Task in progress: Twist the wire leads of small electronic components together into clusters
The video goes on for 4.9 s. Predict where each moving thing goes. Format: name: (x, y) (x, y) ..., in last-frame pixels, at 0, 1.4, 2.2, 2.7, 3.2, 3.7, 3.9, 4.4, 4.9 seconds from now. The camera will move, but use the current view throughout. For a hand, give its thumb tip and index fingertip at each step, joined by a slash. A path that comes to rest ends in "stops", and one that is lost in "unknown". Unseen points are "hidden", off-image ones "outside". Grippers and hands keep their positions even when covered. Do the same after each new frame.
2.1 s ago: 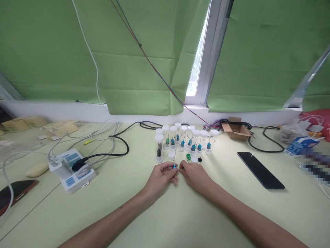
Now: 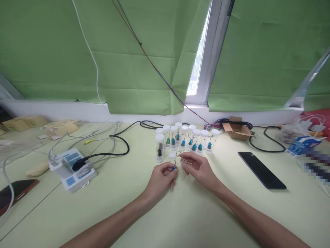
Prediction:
blue component with wire leads: (175, 168) (173, 172) (172, 171) (172, 171) (172, 171) (174, 172) (174, 173) stops
left hand: (180, 169)/(179, 171) (177, 171)/(178, 174) (178, 171)/(178, 173) (177, 170)/(177, 172) (177, 170)/(178, 172) (178, 172)/(179, 173) (178, 173)/(180, 174) (179, 174)/(182, 175) (177, 176)/(182, 177)
right hand: (183, 164)/(179, 157) (183, 162)/(183, 161) (181, 167)/(180, 164) (180, 165)/(180, 163) (183, 159)/(183, 166) (185, 160)/(184, 168) (184, 161)/(183, 170) (183, 163)/(181, 173) (182, 165)/(180, 173)

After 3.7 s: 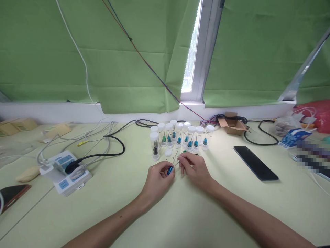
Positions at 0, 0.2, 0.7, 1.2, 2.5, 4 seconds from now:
blue component with wire leads: (170, 170) (170, 171) (171, 172) (172, 173) (169, 171) (162, 162)
left hand: (174, 170)/(176, 170) (174, 170)/(176, 171) (175, 172)/(178, 173) (173, 174)/(178, 174) (172, 171)/(175, 173) (166, 161)/(168, 162)

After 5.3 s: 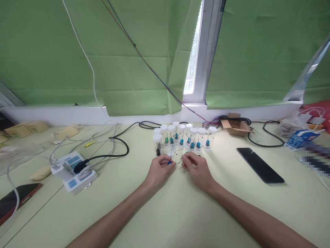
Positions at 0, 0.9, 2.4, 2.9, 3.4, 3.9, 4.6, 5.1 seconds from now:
blue component with wire leads: (169, 163) (169, 161) (168, 166) (156, 161) (155, 163) (157, 166) stops
left hand: (177, 163)/(172, 164) (177, 161)/(172, 162) (175, 166)/(172, 171) (166, 158)/(162, 163) (162, 159)/(162, 165) (165, 163)/(164, 166) (171, 161)/(167, 166) (173, 159)/(169, 166)
right hand: (183, 157)/(183, 163) (182, 156)/(183, 161) (185, 154)/(185, 161) (182, 158)/(182, 164) (181, 159)/(182, 166) (180, 160)/(181, 167) (180, 159)/(181, 166) (179, 162)/(180, 169)

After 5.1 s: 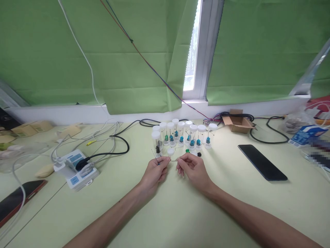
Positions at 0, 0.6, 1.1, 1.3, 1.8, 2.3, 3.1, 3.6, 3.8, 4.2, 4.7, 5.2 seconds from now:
blue component with wire leads: (158, 163) (158, 163) (157, 163) (158, 163) (159, 164) (162, 163) (170, 165) stops
left hand: (172, 157)/(168, 164) (172, 157)/(168, 165) (171, 156)/(167, 163) (170, 156)/(167, 163) (173, 156)/(170, 160) (175, 160)/(173, 159) (180, 165)/(178, 164) (180, 166)/(180, 164) (180, 165)/(181, 163) (181, 165)/(182, 162) (180, 166)/(181, 163) (180, 167)/(182, 165)
right hand: (178, 160)/(179, 166) (176, 162)/(177, 168) (175, 166)/(173, 169) (174, 166)/(173, 169) (179, 157)/(180, 160) (183, 154)/(183, 156) (183, 154)/(183, 158) (180, 157)/(181, 161) (180, 157)/(181, 161) (180, 157)/(180, 161) (180, 157)/(181, 163) (180, 156)/(181, 166)

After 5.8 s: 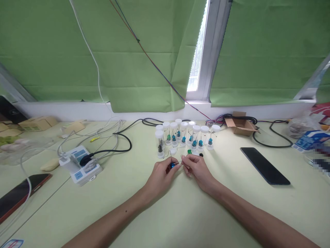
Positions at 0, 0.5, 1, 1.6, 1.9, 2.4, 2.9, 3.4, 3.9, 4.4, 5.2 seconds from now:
left hand: (180, 165)/(181, 168) (179, 164)/(179, 170) (177, 162)/(177, 169) (178, 162)/(178, 169) (178, 163)/(178, 167) (177, 163)/(177, 167) (177, 163)/(176, 167) (175, 160)/(177, 155) (172, 154)/(175, 159) stops
right hand: (182, 155)/(184, 166) (181, 156)/(186, 168) (182, 156)/(181, 157) (181, 158)/(182, 159) (182, 157)/(184, 161) (182, 156)/(185, 165) (181, 157)/(187, 166) (182, 158)/(186, 167) (182, 158)/(184, 166) (181, 164)/(179, 169) (179, 161)/(181, 169)

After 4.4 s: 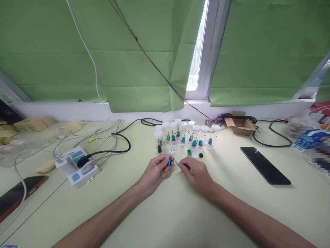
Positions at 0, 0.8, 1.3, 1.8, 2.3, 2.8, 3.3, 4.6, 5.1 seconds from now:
left hand: (172, 157)/(174, 160) (171, 157)/(174, 158) (174, 160)/(174, 158) (177, 167)/(178, 162) (177, 163)/(176, 164) (173, 158)/(172, 161) stops
right hand: (181, 165)/(179, 170) (179, 161)/(181, 170) (181, 157)/(183, 164) (181, 161)/(184, 161) (181, 158)/(184, 162) (180, 158)/(179, 162) (182, 158)/(184, 168) (179, 157)/(180, 166) (181, 161)/(180, 165)

